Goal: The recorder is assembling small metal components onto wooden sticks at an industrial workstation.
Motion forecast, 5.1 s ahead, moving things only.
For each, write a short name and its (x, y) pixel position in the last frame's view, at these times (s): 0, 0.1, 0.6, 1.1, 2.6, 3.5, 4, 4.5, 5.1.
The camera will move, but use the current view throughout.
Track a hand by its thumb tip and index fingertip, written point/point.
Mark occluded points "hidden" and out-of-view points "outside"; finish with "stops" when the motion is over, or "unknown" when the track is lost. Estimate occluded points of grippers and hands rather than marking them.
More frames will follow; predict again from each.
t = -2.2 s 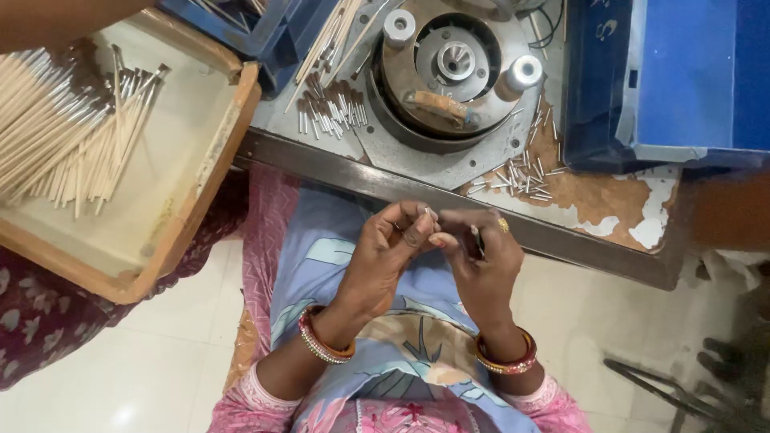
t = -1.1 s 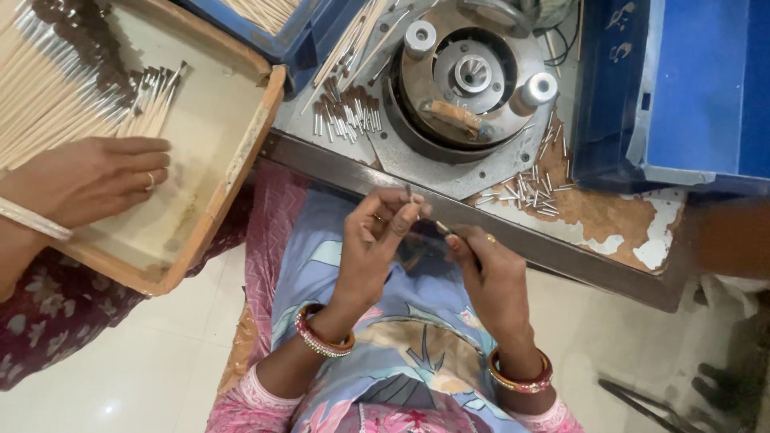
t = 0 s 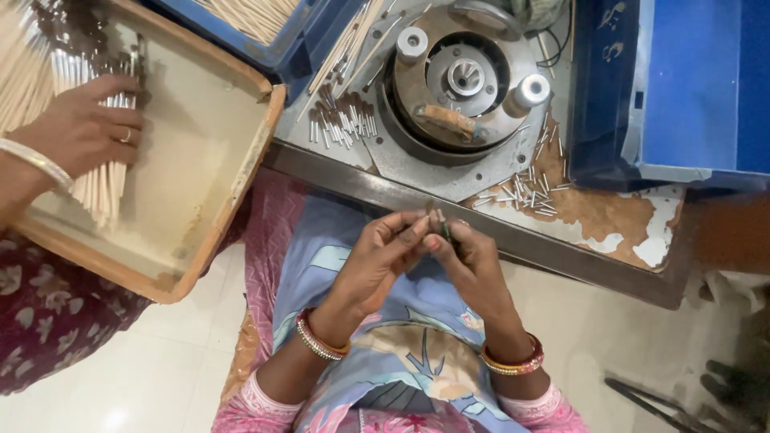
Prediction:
green metal-tipped hand tool: (445, 229) (443, 229) (557, 222) (553, 205) (486, 232) (430, 227) (441, 226) (476, 215) (449, 230)
small silver ferrule with bristles: (430, 212) (421, 210) (367, 166) (322, 129) hidden hidden hidden hidden hidden
small silver ferrule with bristles: hidden hidden hidden hidden (429, 224) (405, 205) (402, 197) (433, 228) (420, 202)
left hand: (418, 225)/(430, 220) (415, 222)/(426, 220) (316, 138)/(307, 142) (336, 134)/(322, 125) (420, 219)/(427, 216) (401, 203)/(404, 201) (405, 211)/(411, 205) (423, 233)/(434, 232) (416, 215)/(426, 212)
right hand: (438, 232)/(427, 228) (426, 237)/(419, 235) (545, 213)/(550, 216) (542, 205)/(548, 199) (454, 236)/(456, 224) (441, 240)/(432, 213) (452, 236)/(451, 225) (445, 221)/(442, 222) (426, 230)/(427, 222)

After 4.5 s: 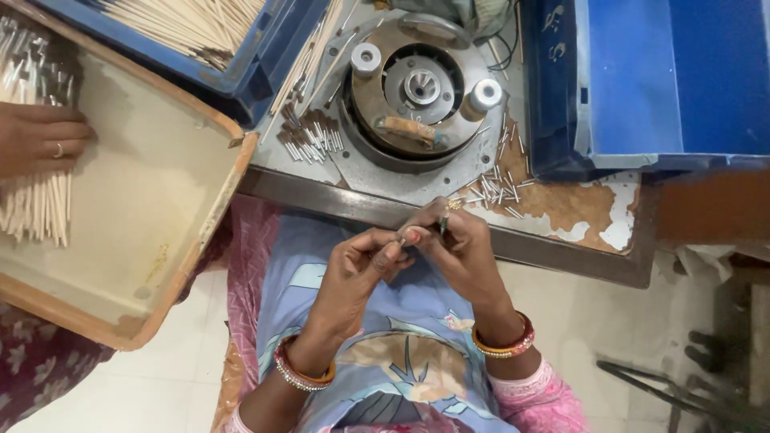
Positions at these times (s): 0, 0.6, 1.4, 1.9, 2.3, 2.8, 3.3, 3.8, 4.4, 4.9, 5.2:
green metal-tipped hand tool: (443, 224) (420, 240) (540, 223) (527, 204) (504, 220) (492, 225) (452, 246) (407, 246) (407, 245) (449, 220) (454, 237)
small silver ferrule with bristles: (403, 241) (389, 216) hidden hidden hidden hidden hidden hidden hidden hidden hidden
small silver ferrule with bristles: hidden hidden hidden hidden (481, 227) (436, 233) (403, 238) (375, 223) (384, 229) (408, 244) (408, 243)
left hand: (394, 246)/(406, 244) (386, 229)/(396, 225) (294, 140)/(285, 143) (385, 214)/(382, 207) (452, 259)/(473, 230) (419, 249)/(431, 232) (403, 244)/(406, 237) (375, 226)/(381, 221) (389, 236)/(386, 231) (398, 252)/(408, 244) (399, 251)/(411, 247)
right hand: (413, 233)/(411, 233) (397, 242)/(398, 234) (526, 216)/(532, 212) (505, 200)/(514, 202) (473, 232)/(481, 226) (473, 227)/(459, 217) (419, 254)/(421, 245) (419, 259)/(407, 230) (415, 256)/(411, 237) (423, 232)/(416, 225) (418, 236)/(421, 233)

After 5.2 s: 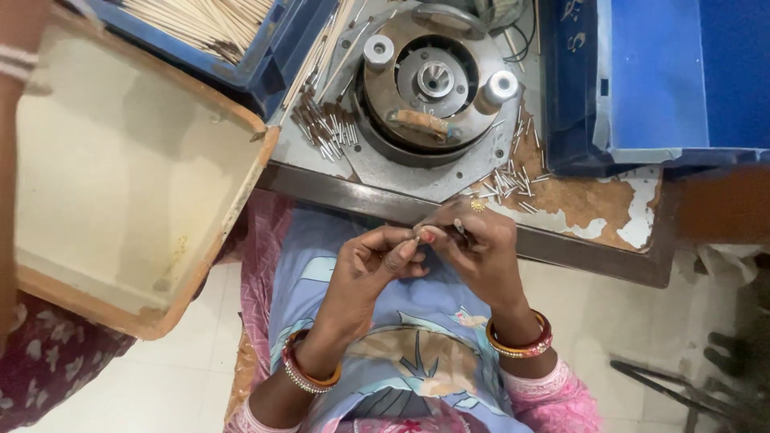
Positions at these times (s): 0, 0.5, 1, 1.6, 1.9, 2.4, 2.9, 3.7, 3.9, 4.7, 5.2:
green metal-tipped hand tool: (463, 231) (463, 210) (436, 229) (561, 221) (530, 207) (479, 225) (459, 243) (407, 243) (406, 243) (450, 221) (464, 223)
small silver ferrule with bristles: (416, 237) (420, 236) (399, 210) (278, 134) (302, 135) hidden hidden hidden hidden hidden hidden
small silver ferrule with bristles: hidden hidden hidden hidden hidden hidden (395, 230) (378, 219) (378, 220) (408, 239) (405, 226)
left hand: (407, 245)/(419, 241) (411, 244)/(422, 238) (402, 226)/(407, 220) (279, 144)/(268, 145) (331, 189)/(321, 181) (426, 245)/(435, 219) (392, 232)/(402, 225) (375, 220)/(379, 219) (377, 224)/(381, 218) (399, 246)/(410, 240) (395, 238)/(408, 231)
right hand: (426, 230)/(430, 227) (438, 219)/(433, 228) (417, 236)/(413, 245) (549, 224)/(555, 212) (525, 212)/(534, 203) (467, 228)/(469, 215) (429, 237)/(431, 224) (416, 255)/(406, 228) (414, 255)/(406, 230) (422, 232)/(417, 227) (436, 228)/(420, 229)

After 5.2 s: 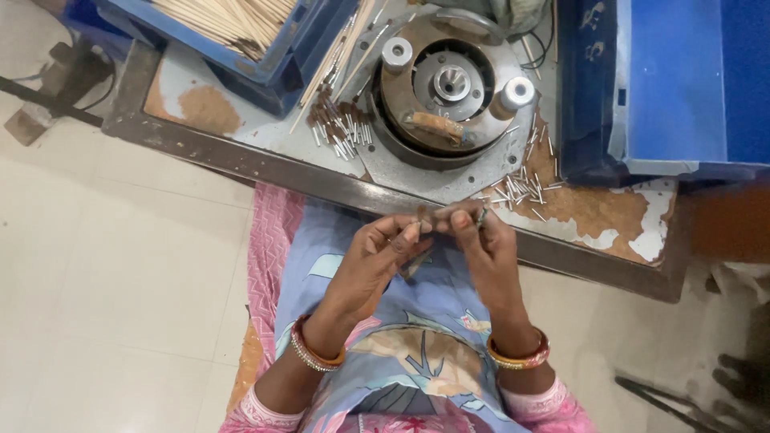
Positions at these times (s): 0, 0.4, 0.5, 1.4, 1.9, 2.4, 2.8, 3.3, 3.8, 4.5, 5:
green metal-tipped hand tool: (480, 218) (440, 233) (482, 220) (484, 232) (467, 234) (423, 233) (422, 230) (465, 211) (472, 206) (521, 211) (548, 198)
small silver ferrule with bristles: (420, 219) (390, 191) (347, 159) hidden hidden hidden hidden hidden hidden hidden hidden
small silver ferrule with bristles: hidden hidden hidden (451, 231) (417, 228) (396, 210) (403, 215) (420, 228) (423, 230) (350, 179) (307, 149)
left hand: (410, 230)/(423, 224) (389, 205)/(382, 199) (349, 163)/(340, 163) (436, 247)/(449, 222) (415, 227)/(419, 226) (392, 211)/(396, 208) (406, 225)/(408, 220) (408, 236)/(418, 230) (413, 236)/(426, 230) (323, 166)/(317, 168) (325, 149)/(313, 141)
right hand: (451, 221)/(435, 222) (428, 233)/(431, 235) (468, 216)/(474, 217) (462, 239)/(466, 227) (428, 241)/(432, 232) (431, 245)/(423, 217) (434, 248)/(428, 218) (434, 220)/(427, 213) (450, 212)/(437, 220) (509, 206)/(515, 211) (539, 200)/(548, 195)

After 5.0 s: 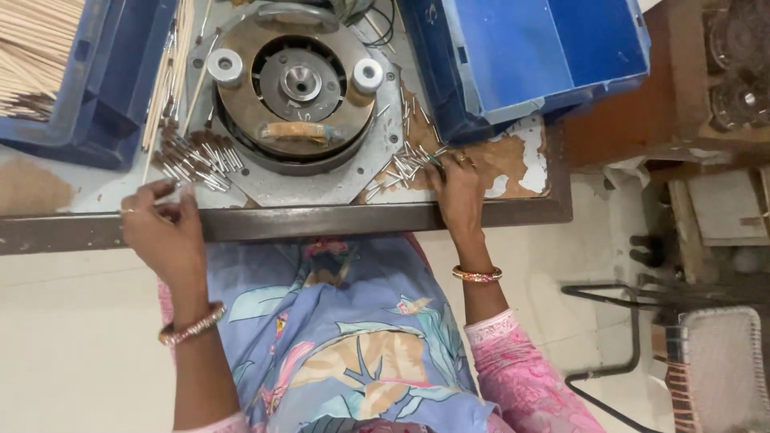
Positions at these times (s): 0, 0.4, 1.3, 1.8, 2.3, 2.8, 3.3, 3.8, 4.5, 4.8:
green metal-tipped hand tool: (437, 162) (396, 203) (316, 256) (310, 259) (366, 225) (352, 213) (332, 247) (447, 160) (412, 206) (379, 232)
small silver ferrule with bristles: hidden hidden (288, 250) (274, 245) (294, 242) (314, 250) (287, 233) (173, 189) hidden hidden
small silver ferrule with bristles: hidden hidden hidden hidden hidden hidden hidden hidden (382, 215) (307, 247)
left hand: (190, 190)/(173, 185) (339, 244)/(332, 217) (282, 253)/(288, 247) (273, 250)/(277, 240) (283, 257)/(297, 239) (305, 263)/(321, 249) (292, 247)/(300, 239) (183, 198)/(169, 206) (357, 253)/(351, 229) (313, 252)/(310, 240)
right hand: (430, 167)/(437, 160) (385, 206)/(390, 197) (318, 259)/(298, 235) (325, 266)/(302, 244) (343, 239)/(336, 232) (320, 231)/(320, 237) (313, 253)/(309, 251) (437, 166)/(443, 163) (401, 218)/(404, 205) (350, 241)/(342, 236)

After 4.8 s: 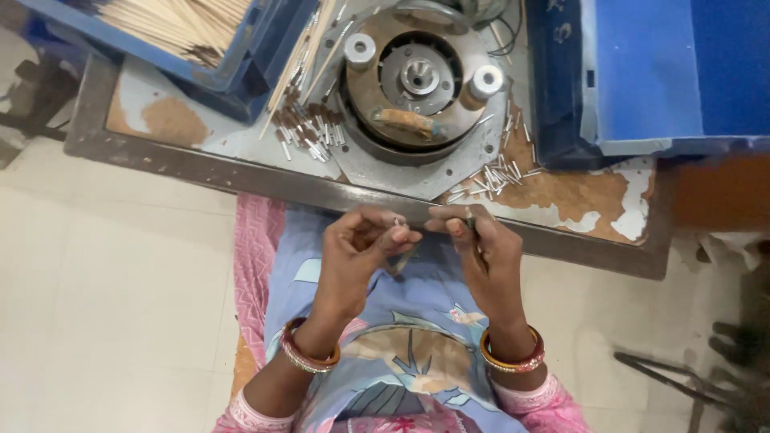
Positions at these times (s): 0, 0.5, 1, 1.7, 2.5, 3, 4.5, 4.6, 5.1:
green metal-tipped hand tool: (473, 229) (454, 243) (403, 236) (425, 228) (446, 210) (429, 221) (487, 185) (478, 197) (478, 238)
small silver ferrule with bristles: (398, 224) (400, 233) (373, 214) (377, 211) (390, 212) (346, 183) hidden hidden hidden
small silver ferrule with bristles: hidden hidden hidden hidden hidden hidden (467, 190) (464, 205) (420, 222)
left hand: (404, 230)/(402, 219) (393, 231)/(396, 228) (371, 214)/(372, 215) (375, 224)/(382, 211) (388, 227)/(400, 222) (351, 194)/(340, 192) (455, 219)/(466, 195) (446, 222)/(455, 197) (414, 219)/(424, 215)
right hand: (443, 229)/(435, 222) (413, 249)/(414, 233) (412, 248)/(402, 223) (425, 239)/(422, 227) (419, 218)/(406, 220) (420, 220)/(424, 219) (478, 191)/(487, 183) (468, 210)/(471, 195) (434, 243)/(438, 225)

